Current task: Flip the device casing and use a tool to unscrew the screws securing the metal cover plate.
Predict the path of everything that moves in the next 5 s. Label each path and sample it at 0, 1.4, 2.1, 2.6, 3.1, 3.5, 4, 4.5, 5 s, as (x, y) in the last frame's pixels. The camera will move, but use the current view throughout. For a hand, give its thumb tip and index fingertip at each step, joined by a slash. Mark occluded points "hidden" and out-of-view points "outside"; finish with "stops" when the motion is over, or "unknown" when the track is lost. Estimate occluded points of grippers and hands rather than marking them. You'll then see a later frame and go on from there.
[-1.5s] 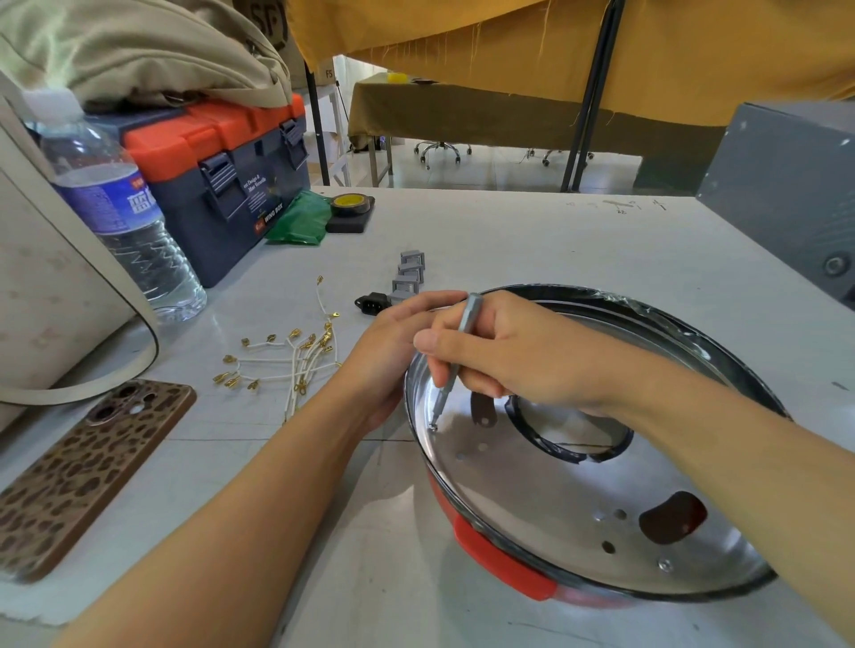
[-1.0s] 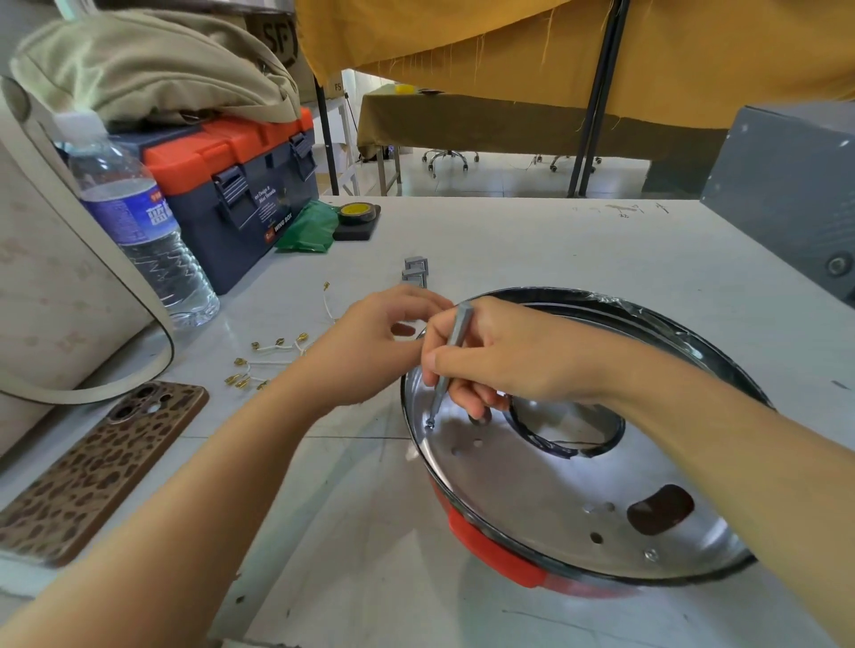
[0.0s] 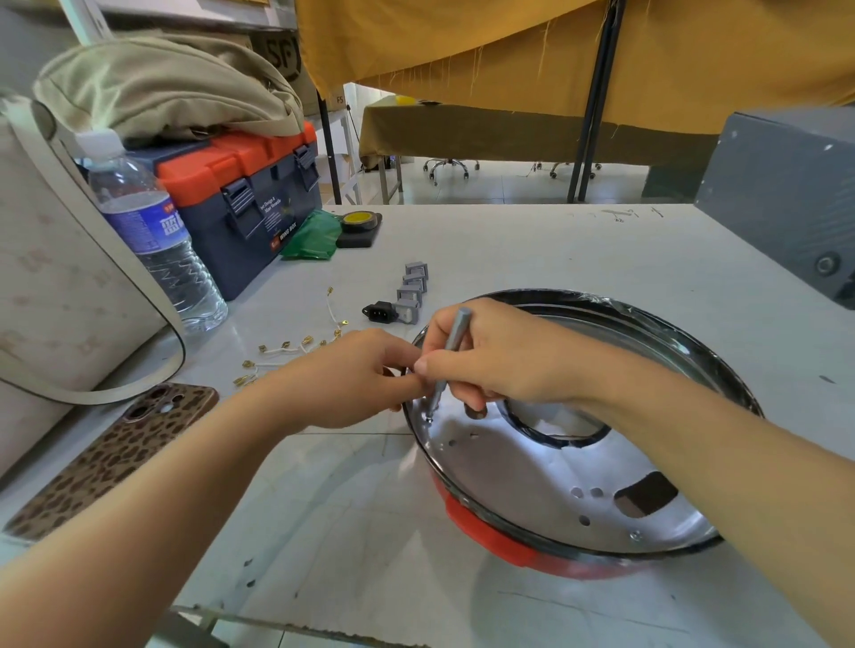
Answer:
round metal cover plate: (581, 425) (581, 425) (581, 425) (581, 425) (581, 425) (583, 423) (578, 418) (575, 415) (560, 395)
red plastic ring casing: (524, 554) (524, 554) (524, 554) (524, 554) (524, 554) (530, 552) (521, 548) (520, 545) (518, 517)
slim silver screwdriver: (448, 361) (457, 359) (461, 358) (456, 346) (470, 292) (479, 391) (469, 375) (466, 369) (465, 343)
small silver screw: (427, 421) (430, 418) (434, 420) (433, 418) (405, 353) (354, 375) (351, 394) (346, 397) hidden
left hand: (434, 377)/(438, 401) (427, 408)/(439, 411) (430, 414)/(437, 415) (443, 412)/(443, 414) (401, 350)/(409, 352) (342, 373)/(357, 374) (327, 385)/(350, 387) (332, 390)/(337, 377) (410, 374)/(409, 359)
right hand: (418, 362)/(433, 374) (430, 356)/(444, 381) (421, 348)/(447, 376) (417, 334)/(435, 372) (441, 279)/(446, 309) (448, 389)/(439, 413) (441, 373)/(438, 397) (444, 365)/(442, 393) (429, 331)/(430, 358)

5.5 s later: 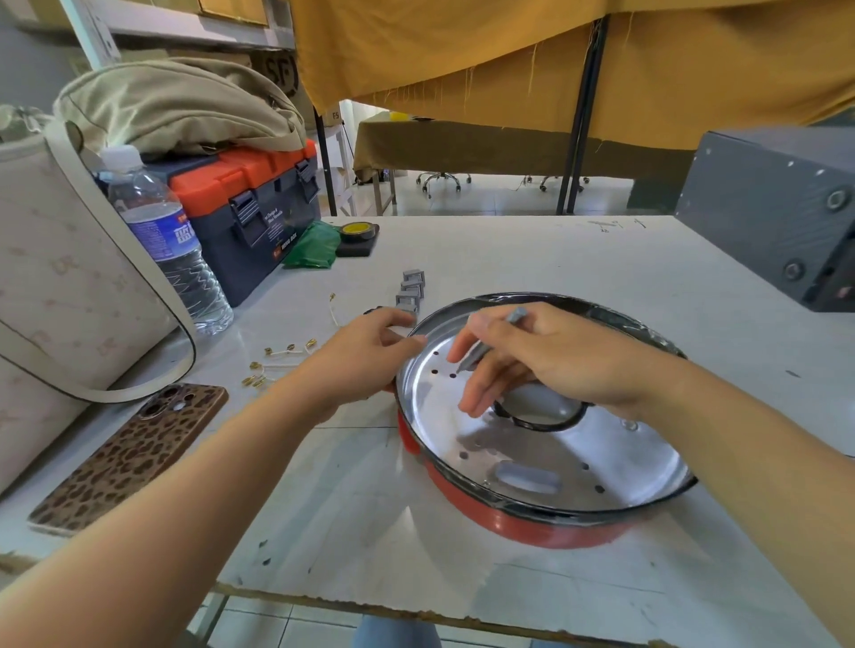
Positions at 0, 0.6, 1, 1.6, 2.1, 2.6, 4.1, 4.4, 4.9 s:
round metal cover plate: (550, 408) (541, 386) (542, 408) (548, 408) stops
red plastic ring casing: (514, 528) (513, 499) (506, 528) stops
slim silver screwdriver: (489, 339) (484, 352) (462, 368) (453, 374) (435, 370) (425, 373) (431, 374) (427, 373) (435, 370)
small silver screw: (611, 505) (611, 505) (611, 505) (428, 433) stops
left hand: (428, 332)/(425, 315) (427, 340)/(413, 316) (414, 342)/(429, 309) (420, 335)/(442, 305) (423, 336)/(441, 306) (419, 342)/(432, 305) (423, 339)/(441, 306) stops
right hand: (467, 315)/(455, 367) (458, 349)/(454, 380) (434, 366)/(443, 394) (431, 371)/(437, 394) (412, 376)/(428, 394) (399, 356)/(422, 397) (408, 377)/(428, 386) (409, 378)/(419, 388) (410, 348)/(421, 389)

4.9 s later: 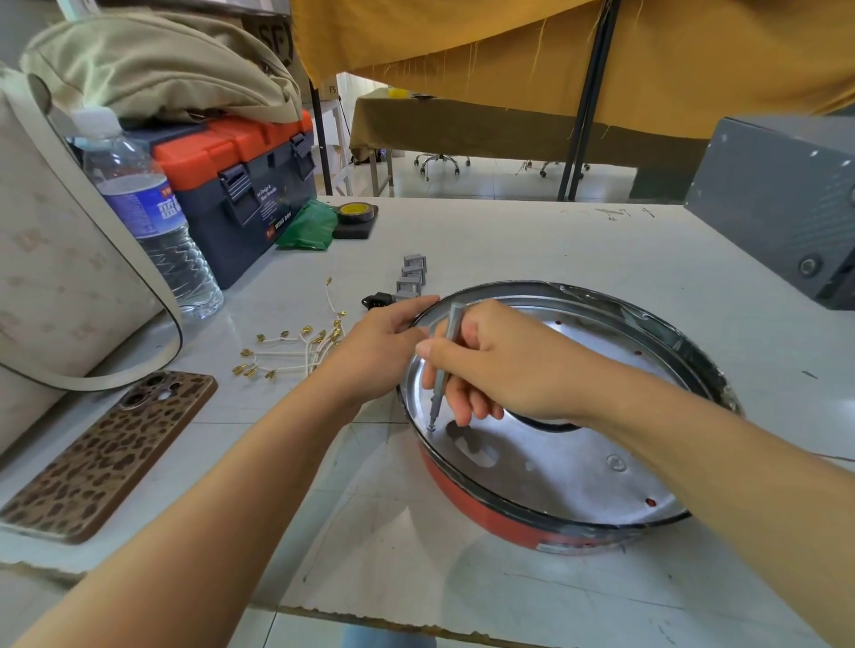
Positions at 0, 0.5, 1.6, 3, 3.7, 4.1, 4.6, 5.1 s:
slim silver screwdriver: (444, 366) (438, 372) (455, 372) (441, 363) (454, 367) (455, 367) stops
left hand: (426, 326)/(446, 299) (426, 330)/(447, 295) (429, 320)/(445, 290) (432, 369)/(455, 371) (439, 400)/(441, 410) (436, 399)/(438, 410) (426, 403)/(431, 412) (431, 403)/(439, 416)
right hand: (416, 341)/(427, 387) (414, 358)/(421, 401) (428, 374)/(430, 407) (413, 348)/(429, 385) (416, 358)/(433, 392) (428, 367)/(447, 388) (422, 354)/(438, 394) (420, 348)/(445, 392)

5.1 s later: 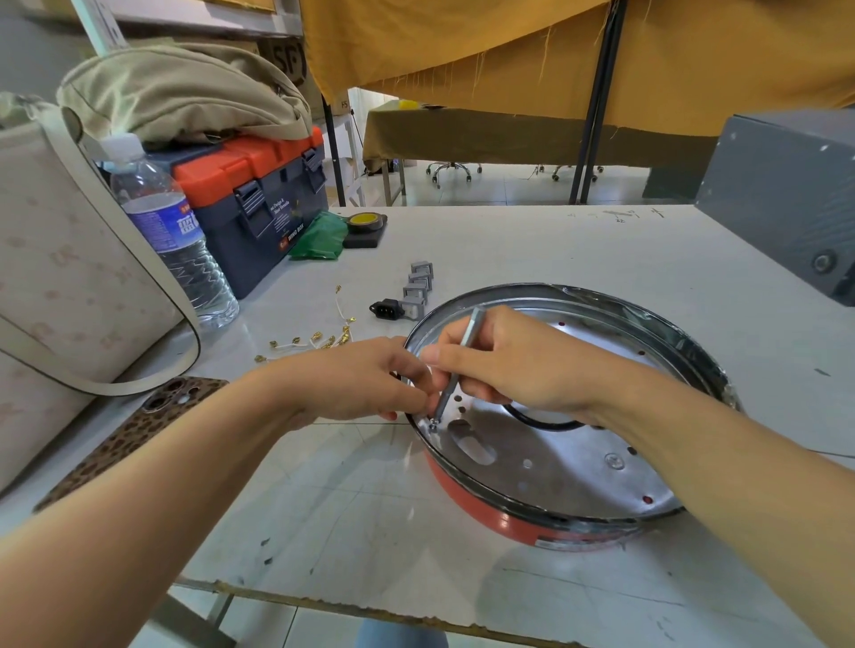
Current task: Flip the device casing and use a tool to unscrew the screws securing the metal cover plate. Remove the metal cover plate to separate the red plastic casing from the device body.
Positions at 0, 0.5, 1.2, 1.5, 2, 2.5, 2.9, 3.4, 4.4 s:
round metal cover plate: (566, 406) (566, 406) (566, 406) (566, 406) (566, 406) (568, 405) (567, 406) (568, 407) (523, 274)
red plastic ring casing: (516, 528) (516, 528) (516, 528) (516, 528) (516, 528) (515, 524) (518, 523) (516, 521) (541, 435)
slim silver screwdriver: (457, 365) (464, 367) (463, 364) (466, 357) (483, 298) (481, 382) (484, 382) (491, 372) (714, 251)
small silver screw: (433, 426) (434, 427) (431, 421) (433, 418) (410, 348) (355, 380) (353, 392) stops
left hand: (431, 404)/(439, 416) (434, 401)/(445, 414) (440, 418)/(444, 417) (448, 413)/(445, 416) (412, 349)/(417, 353) (341, 375)/(357, 381) (335, 388)/(345, 379) (353, 355)/(352, 359) (408, 287)/(403, 286)
right hand: (418, 350)/(441, 392) (427, 362)/(445, 390) (441, 376)/(445, 384) (442, 361)/(451, 375) (460, 284)/(451, 313) (442, 386)/(435, 405) (444, 381)/(434, 402) (450, 367)/(425, 378) (613, 288)/(631, 225)

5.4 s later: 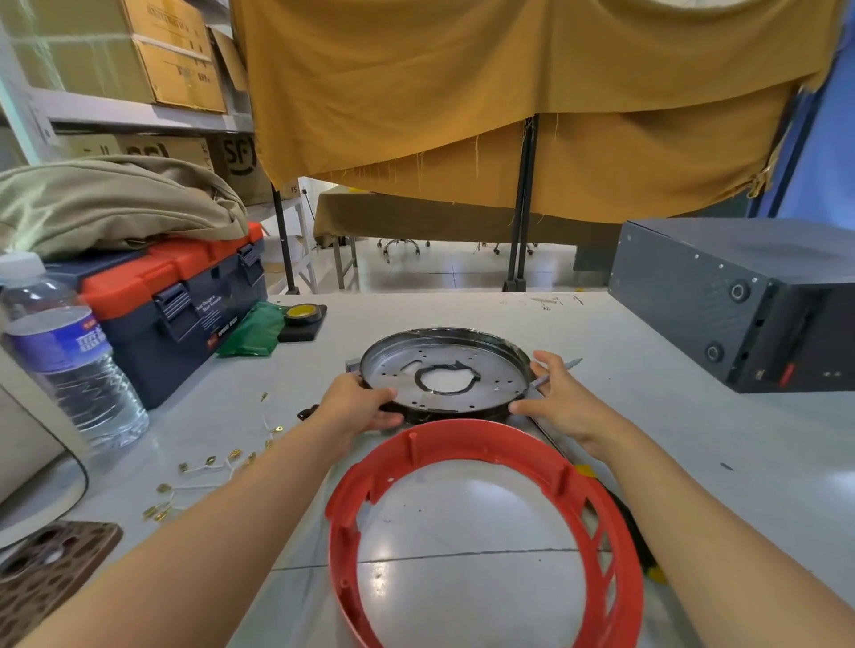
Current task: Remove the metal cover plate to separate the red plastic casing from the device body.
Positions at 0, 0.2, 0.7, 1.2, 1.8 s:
red plastic ring casing: (481, 548) (481, 548) (473, 555) (465, 548) (462, 543)
slim silver screwdriver: (554, 373) (566, 373) (587, 407) (615, 412) outside
left hand: (393, 392)/(390, 388) (399, 401)/(390, 403) (433, 436)/(431, 402) (445, 462)/(438, 404) (440, 450)/(431, 404)
right hand: (507, 408)/(530, 352) (521, 415)/(534, 360) (548, 445)/(556, 415) (582, 451)/(593, 427) (602, 411)/(591, 365)

